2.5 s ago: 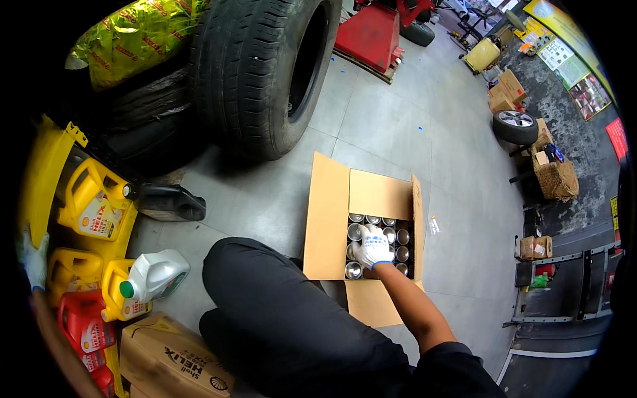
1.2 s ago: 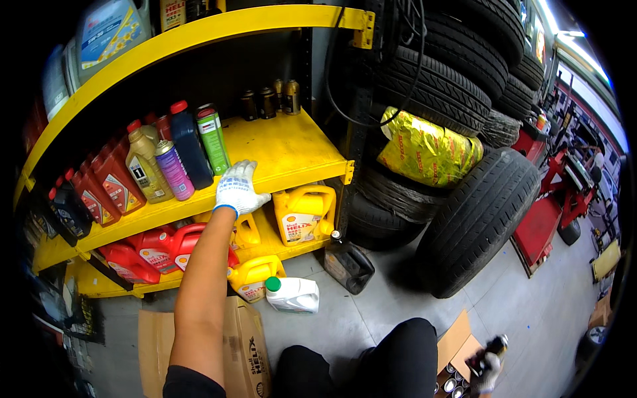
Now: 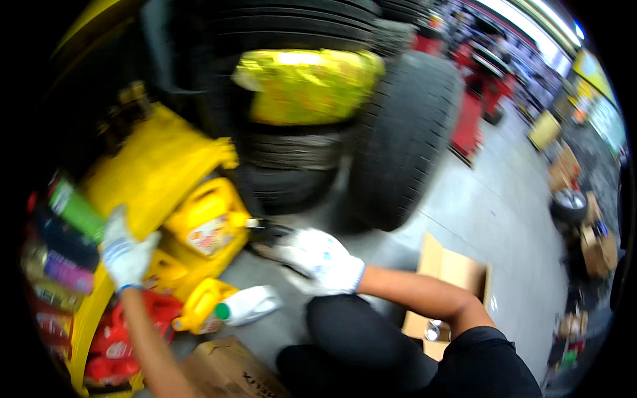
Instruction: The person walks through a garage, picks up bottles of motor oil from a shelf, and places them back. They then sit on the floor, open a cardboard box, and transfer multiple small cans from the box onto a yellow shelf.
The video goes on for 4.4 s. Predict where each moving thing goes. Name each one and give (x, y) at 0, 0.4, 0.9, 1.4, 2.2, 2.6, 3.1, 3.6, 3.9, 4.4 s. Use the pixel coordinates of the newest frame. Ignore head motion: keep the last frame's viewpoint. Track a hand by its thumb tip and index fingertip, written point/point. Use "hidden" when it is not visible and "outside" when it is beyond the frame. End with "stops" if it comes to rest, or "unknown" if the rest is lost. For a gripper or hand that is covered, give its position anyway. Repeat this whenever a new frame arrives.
black aerosol can: hidden (467, 322) (462, 302) (443, 279) (411, 278) (408, 286) (377, 287) (364, 281) (345, 279) (312, 299)
black aerosol can: hidden hidden hidden hidden (438, 319) (460, 296) (395, 296) (385, 285) (368, 277) (337, 289)
black aerosol can: hidden hidden hidden hidden hidden hidden hidden (428, 333) (428, 328) (471, 324)
left hand: (148, 237)/(120, 208) (130, 224)/(114, 197) (351, 268)/(335, 252) (411, 254)/(417, 259) (392, 263)/(406, 266) (378, 270)/(405, 273) (323, 275)/(352, 261) (304, 272)/(331, 259) (297, 278)/(326, 263) (285, 297)/(313, 275)
right hand: (287, 271)/(277, 252) (450, 329)/(461, 319) (443, 310)/(452, 302) (442, 307)/(450, 287) (430, 321)/(439, 311) (456, 306)/(471, 293) (431, 325)/(438, 308) (424, 337)/(431, 330) (426, 334)/(427, 331) (465, 321)/(457, 309)

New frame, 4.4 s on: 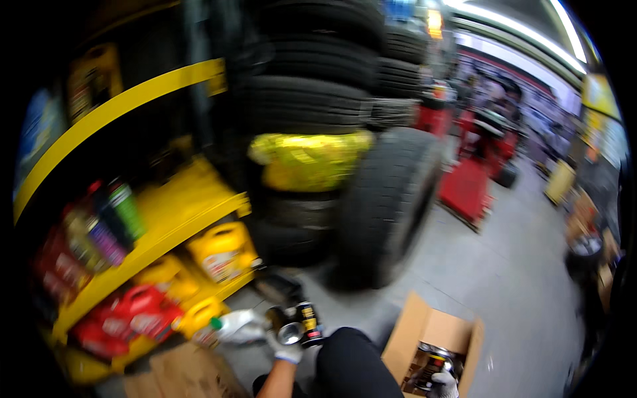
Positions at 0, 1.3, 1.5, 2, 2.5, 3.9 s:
black aerosol can: (284, 325) (153, 188) (143, 186) (130, 191) hidden hidden
black aerosol can: (310, 324) (148, 176) (137, 177) hidden hidden hidden
black aerosol can: (438, 370) (172, 182) (160, 181) (145, 184) hidden hidden
left hand: (264, 322)/(291, 310) (165, 198)/(145, 187) (153, 198)/(134, 195) (140, 210)/(132, 209) (262, 251)/(260, 240) (418, 304)/(404, 311)
right hand: (433, 368)/(428, 357) (169, 191)/(174, 170) (158, 189)/(167, 180) (159, 236)/(160, 227) (432, 364)/(439, 365) (444, 368)/(460, 358)

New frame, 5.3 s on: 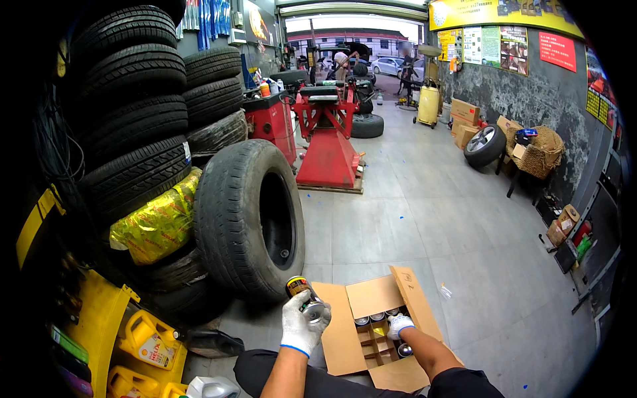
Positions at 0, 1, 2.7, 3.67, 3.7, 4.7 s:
black aerosol can: (305, 298) (277, 287) (213, 297) (58, 306) (59, 306) (93, 315)
black aerosol can: (395, 319) (324, 318) (260, 337) (82, 324) (83, 324) hidden
left hand: (305, 293)/(314, 298) (295, 288)/(299, 292) (226, 315)/(242, 305) (62, 300)/(53, 314) (62, 299)/(53, 314) (95, 318)/(80, 327)
right hand: (391, 334)/(390, 320) (341, 330)/(343, 320) (420, 315)/(412, 297) (89, 319)/(90, 291) (87, 317)/(89, 291) (90, 304)/(87, 288)

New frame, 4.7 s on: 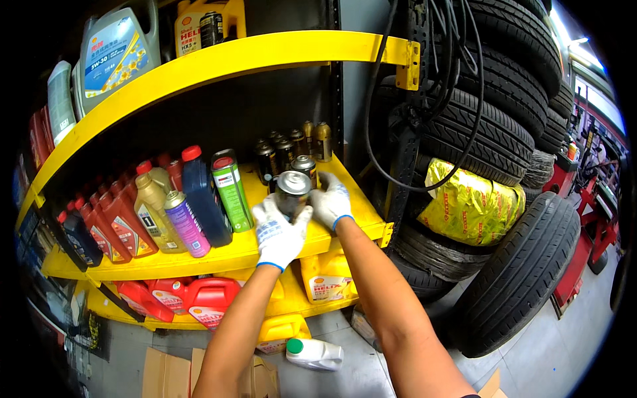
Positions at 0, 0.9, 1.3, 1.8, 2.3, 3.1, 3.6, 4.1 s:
black aerosol can: (293, 194) (299, 181) (292, 180) (289, 171) (292, 170) (287, 160) hidden hidden
black aerosol can: (305, 172) (296, 156) (296, 156) (296, 156) (296, 156) hidden hidden hidden
left hand: (308, 211)/(272, 197) (283, 201)/(273, 177) (276, 173)/(251, 156) (274, 186)/(260, 191) (278, 170)/(277, 178) (263, 196)/(253, 191) (266, 210)/(256, 195) (283, 243)/(265, 222)
right hand: (312, 190)/(322, 173) (302, 200)/(316, 174) (299, 198)/(311, 176) (290, 190)/(304, 179) (292, 186)/(305, 177) (288, 234)/(293, 235) outside outside

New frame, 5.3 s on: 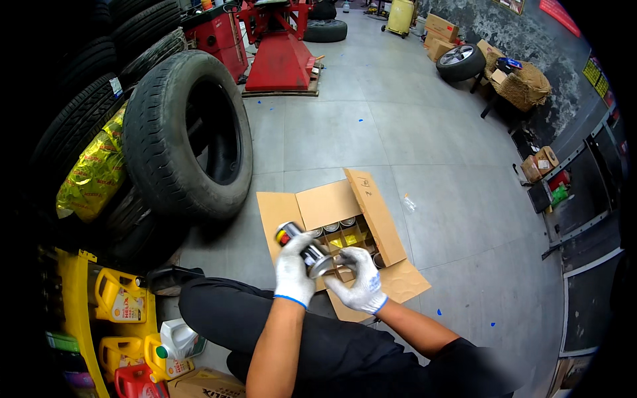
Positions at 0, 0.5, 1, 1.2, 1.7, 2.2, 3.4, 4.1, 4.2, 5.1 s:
black aerosol can: (303, 249) (259, 253) (226, 254) (219, 255) (224, 235) (207, 238) (212, 245) (183, 252) (131, 273) hidden
black aerosol can: hidden (363, 268) (363, 263) (362, 255) (288, 256) (275, 265) (281, 270) (262, 265) (213, 278) (66, 313)
black aerosol can: hidden hidden hidden hidden hidden (364, 260) (382, 254) hidden hidden (214, 203)
left hand: (307, 232)/(308, 235) (258, 237)/(262, 236) (234, 233)/(251, 232) (225, 232)/(243, 232) (247, 229)/(257, 228) (235, 235)/(252, 236) (239, 242)/(254, 242) (214, 246)/(220, 244) (172, 261)/(174, 259) unknown
right hand: (329, 280)/(344, 250) (359, 268)/(360, 262) (360, 266)/(362, 258) (357, 263)/(360, 253) (301, 282)/(322, 250) (352, 253)/(364, 248) (373, 262)/(383, 245) (371, 261)/(380, 242) (380, 254)/(387, 243) (273, 261)/(264, 227)

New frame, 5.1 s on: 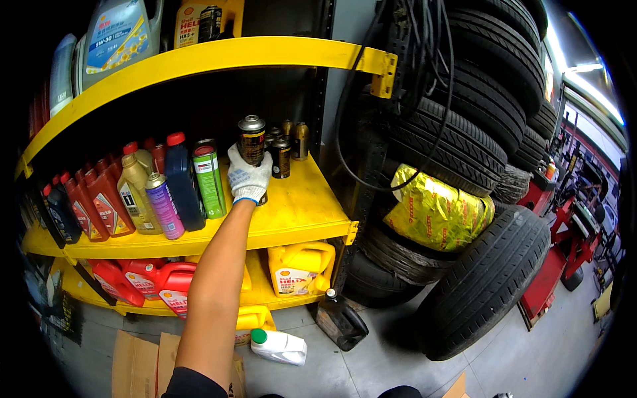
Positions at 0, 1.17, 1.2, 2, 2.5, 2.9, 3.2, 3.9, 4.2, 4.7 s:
black aerosol can: (252, 140) (232, 160) (231, 160) (235, 166) (234, 159) (237, 158) (237, 158) hidden hidden hidden
black aerosol can: (258, 193) (268, 198) (268, 198) (266, 172) (257, 162) (257, 160) (257, 160) hidden hidden hidden
black aerosol can: (504, 395) (276, 160) (276, 160) (276, 160) (276, 160) (276, 160) (276, 160) hidden hidden hidden
left hand: (266, 154)/(239, 144) (255, 172)/(222, 171) (253, 172)/(220, 172) (256, 184)/(232, 178) (259, 182)/(226, 173) (258, 183)/(231, 174) (231, 205)/(219, 192) outside/(474, 376) outside/(466, 385) outside/(449, 385)
right hand: outside (278, 185)/(294, 178) (274, 188)/(291, 181) (270, 195)/(298, 172) (264, 185)/(296, 165) (265, 199)/(288, 181) (354, 353)/(366, 334) outside outside outside

